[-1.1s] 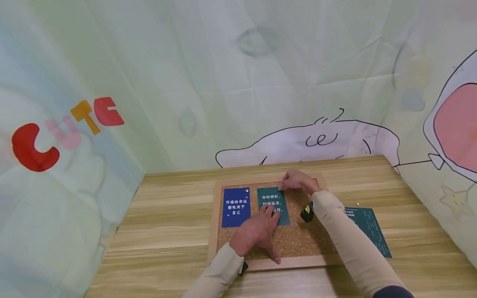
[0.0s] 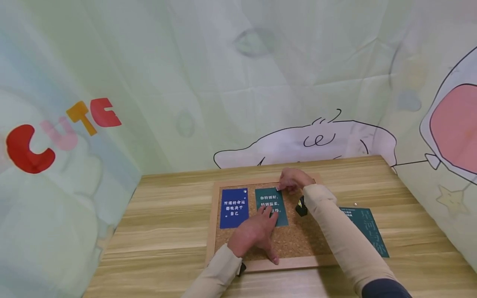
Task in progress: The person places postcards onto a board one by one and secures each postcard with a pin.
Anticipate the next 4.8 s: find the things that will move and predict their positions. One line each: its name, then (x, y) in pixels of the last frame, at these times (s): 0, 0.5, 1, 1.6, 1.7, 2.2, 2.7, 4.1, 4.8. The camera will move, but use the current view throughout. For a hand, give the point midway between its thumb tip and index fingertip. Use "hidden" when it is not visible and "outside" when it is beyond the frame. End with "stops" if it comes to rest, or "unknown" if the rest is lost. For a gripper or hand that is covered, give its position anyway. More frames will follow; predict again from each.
right hand: (270, 188) (271, 186) (271, 184) (271, 183) (271, 183) (271, 181) (298, 175) (354, 220) (353, 214)

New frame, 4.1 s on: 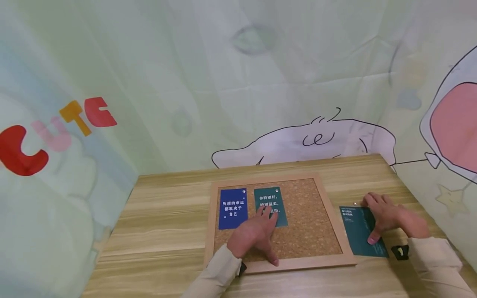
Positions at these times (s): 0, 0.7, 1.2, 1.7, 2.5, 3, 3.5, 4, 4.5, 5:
dark teal postcard with small text: (363, 231) (362, 224) (368, 217) (347, 193) (307, 200) (306, 202) stops
left hand: (269, 234) (269, 235) (269, 235) (269, 235) (269, 234) (269, 235) (269, 234) (283, 237) (301, 238) (300, 238)
right hand: (353, 220) (352, 214) (355, 207) (335, 184) (293, 191) stops

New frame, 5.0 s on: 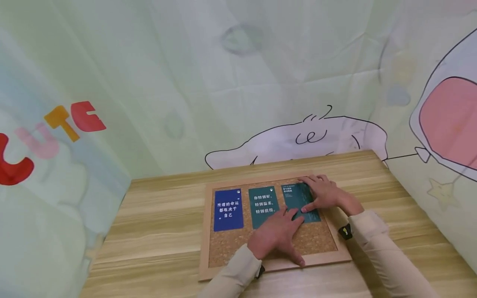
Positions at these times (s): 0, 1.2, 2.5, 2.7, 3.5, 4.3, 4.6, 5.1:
small white push pin: hidden hidden (347, 200) (344, 193) (312, 180) (306, 182) stops
left hand: (295, 237) (295, 222) stops
right hand: (288, 193) (303, 190) (340, 198) (336, 191) (302, 180) (297, 181) stops

